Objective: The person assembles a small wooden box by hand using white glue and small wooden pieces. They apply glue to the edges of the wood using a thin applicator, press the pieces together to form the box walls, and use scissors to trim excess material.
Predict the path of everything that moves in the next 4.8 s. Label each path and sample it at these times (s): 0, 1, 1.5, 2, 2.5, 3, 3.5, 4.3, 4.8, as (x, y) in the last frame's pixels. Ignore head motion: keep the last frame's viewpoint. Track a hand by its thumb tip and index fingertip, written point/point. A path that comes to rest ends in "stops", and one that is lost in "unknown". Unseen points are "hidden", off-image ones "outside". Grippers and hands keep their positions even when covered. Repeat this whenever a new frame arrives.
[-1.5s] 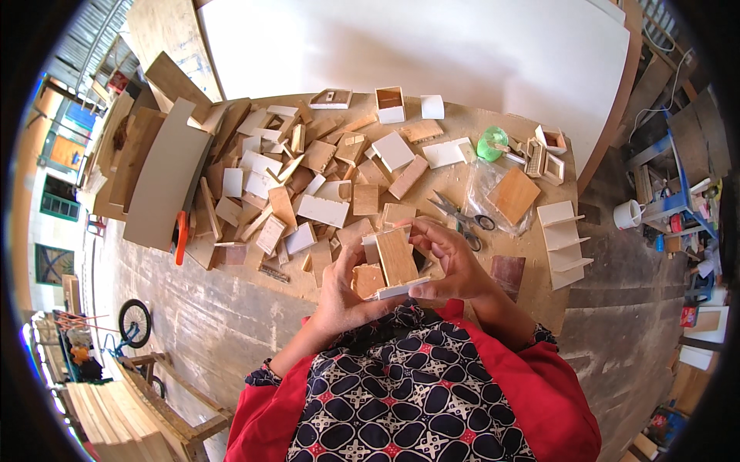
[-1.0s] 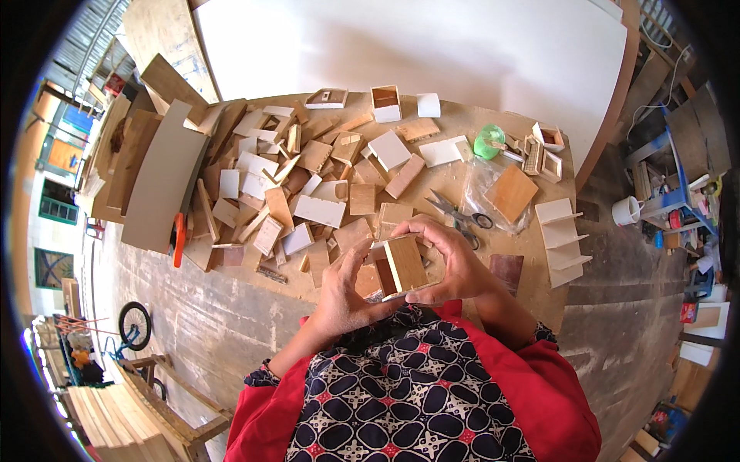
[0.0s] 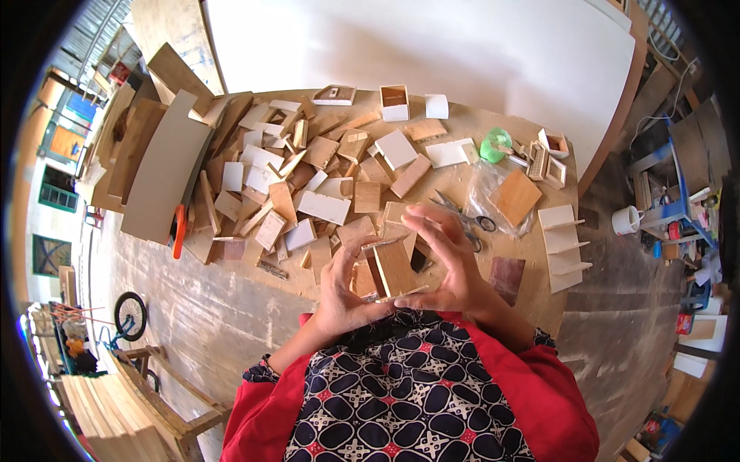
small wooden box with white panels: (390, 270) (384, 259) (358, 241) (357, 235) (359, 231) (360, 231) (360, 230) (358, 243) (383, 264)
left hand: (395, 300)/(374, 238) (401, 279)/(371, 225) (331, 221)/(360, 218) (322, 214)/(354, 212) (335, 209)/(362, 207) (337, 213)/(360, 209) (339, 212)/(360, 208) (345, 239)/(350, 212) (390, 293)/(354, 203)
right hand: (398, 302)/(404, 222) (385, 298)/(379, 236) (407, 268)/(409, 197) (399, 268)/(393, 235) (394, 259)/(390, 238) (392, 260)/(390, 243) (394, 264)/(391, 243) (398, 276)/(394, 234) (399, 271)/(408, 215)

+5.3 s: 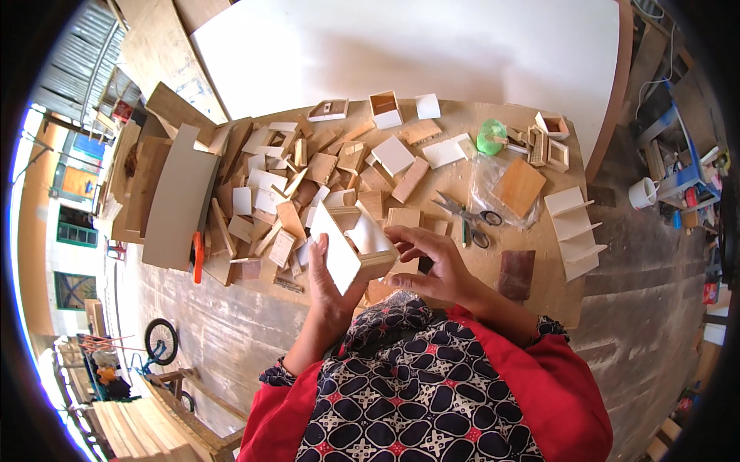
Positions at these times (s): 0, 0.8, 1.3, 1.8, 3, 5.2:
small wooden box with white panels: (353, 245) (361, 250) (367, 251) (389, 252) (401, 271) (401, 253)
left hand: (315, 234)/(352, 220) (327, 235)/(358, 232) (354, 247)/(342, 217) (392, 278)/(351, 208) (388, 305)/(379, 250) (363, 250)/(387, 246)
right hand: (392, 278)/(388, 227) (399, 281)/(387, 244) (405, 300)/(399, 213) (402, 291)/(404, 209) (434, 295)/(431, 211) (446, 258)/(423, 249)

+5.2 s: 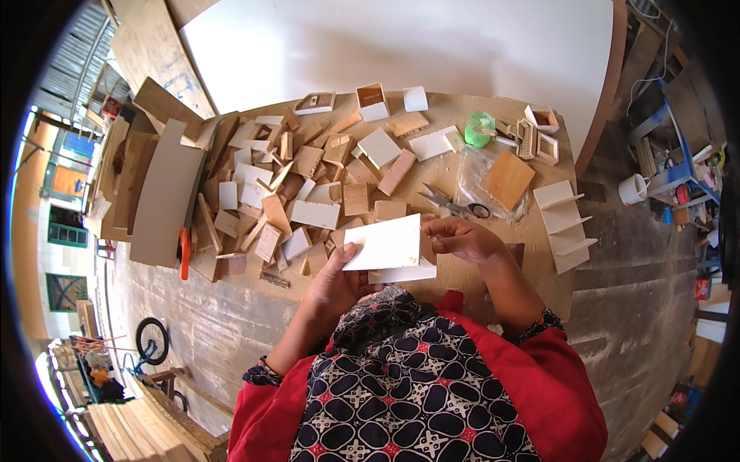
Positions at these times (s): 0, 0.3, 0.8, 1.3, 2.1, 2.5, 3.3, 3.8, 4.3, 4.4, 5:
small wooden box with white panels: (387, 246) (403, 248) (440, 279) (448, 279) (440, 272) (440, 265) (440, 262) (441, 263) (448, 263) (448, 263) (461, 267)
left hand: (348, 243)/(373, 239) (386, 271)/(380, 231) (415, 291)/(420, 255) (429, 298)/(421, 252) (402, 272)/(408, 253) (402, 275)/(406, 248) (411, 272)/(413, 247) (413, 271)/(414, 247) (397, 269)/(396, 236) (398, 278)/(398, 243) (417, 308)/(410, 262)
right hand: (433, 250)/(409, 242) (447, 269)/(427, 208) (462, 293)/(466, 255) (470, 298)/(477, 251) (477, 279)/(479, 264) (465, 285)/(474, 271) (463, 278)/(474, 268) (463, 281)/(475, 271) (489, 274)/(492, 244) (488, 278)/(494, 241) (479, 290)/(497, 249)

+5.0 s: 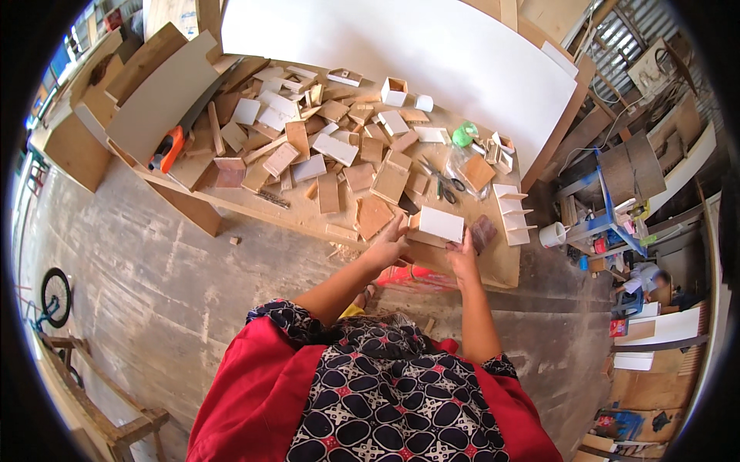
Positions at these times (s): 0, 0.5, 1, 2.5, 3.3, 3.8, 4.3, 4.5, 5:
small wooden box with white panels: (439, 226) (438, 235) (435, 237) (404, 248) (408, 223) (439, 196) (451, 160) (444, 172) (474, 192)
thin wooden applicator stick: hidden hidden hidden hidden hidden (413, 224) (395, 204) (400, 205) (401, 212)
left hand: (407, 251)/(398, 216) (404, 259)/(397, 216) (412, 274)/(394, 225) (393, 263)/(393, 265) (402, 227)/(406, 223) (416, 207)/(422, 215) (390, 204)/(391, 199) (396, 202)/(396, 201) (403, 202)/(397, 217)
right hand: (446, 254)/(462, 224) (446, 263)/(466, 233) (444, 265)/(466, 235) (427, 243)/(409, 229) (442, 231)/(429, 232) (446, 200)/(438, 203) (455, 166)/(445, 166) (449, 174)/(440, 179) (478, 195)/(471, 194)

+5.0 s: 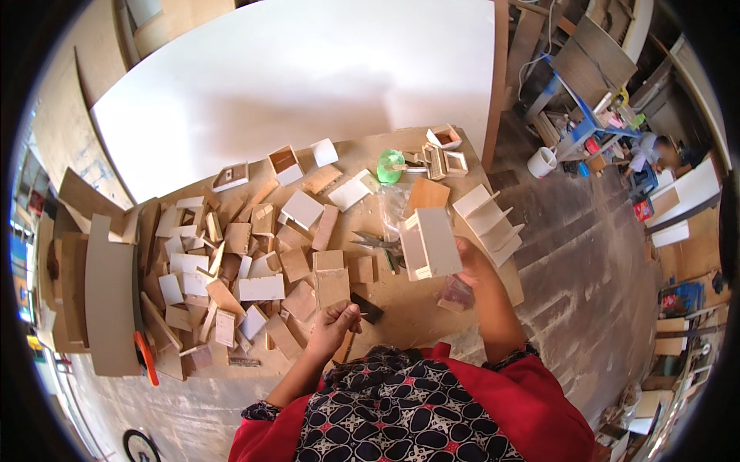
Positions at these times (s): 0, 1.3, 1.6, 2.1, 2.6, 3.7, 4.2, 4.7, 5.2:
small wooden box with white panels: (430, 244) (376, 134) (376, 139) (374, 124) (402, 312) (406, 328) (397, 317) stops
left hand: (355, 307)/(359, 320) (327, 341)/(340, 351) (325, 341)/(339, 350) (334, 331)/(339, 330) (391, 335)/(357, 295) (400, 346)/(367, 312) (385, 343)/(364, 317) (375, 342)/(365, 314) (378, 337)/(375, 319)
right hand: (437, 244)/(429, 242) (379, 134)/(376, 138) (382, 139)/(379, 140) (375, 122)/(368, 124) (396, 286)/(387, 288) (427, 284)/(415, 282) (438, 311)/(420, 294) (429, 315)/(418, 294) (428, 313)/(422, 296)

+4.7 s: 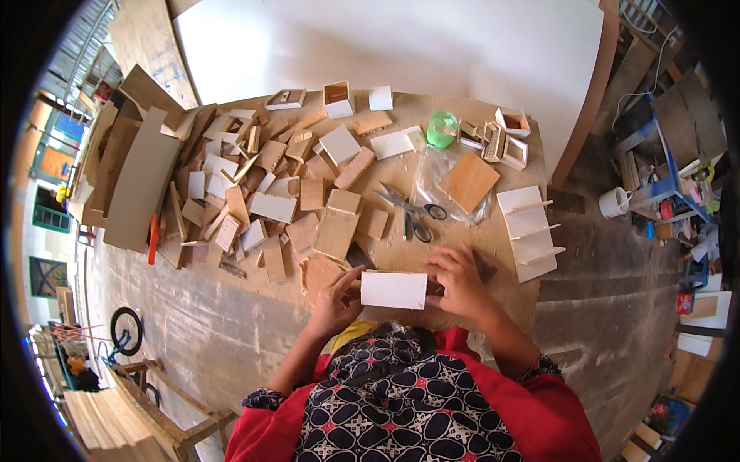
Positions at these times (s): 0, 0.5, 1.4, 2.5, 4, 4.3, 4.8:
thin wooden applicator stick: hidden hidden hidden (347, 239) (430, 261) (429, 263) hidden
irregular brown plywood piece: (320, 277) (320, 277) (303, 269) hidden (304, 273) stops
left hand: (360, 302)/(362, 270) (365, 298)/(370, 279) (329, 285)/(324, 265) (328, 250)/(323, 238) (365, 287)/(365, 262) (365, 294)/(368, 270) (357, 294)/(370, 270)
right hand: (426, 299)/(424, 273) (426, 296)/(428, 277) (439, 293)/(434, 272) (410, 241)/(402, 212) (430, 268)/(416, 256) (431, 270)/(413, 255) (424, 281)/(406, 253)

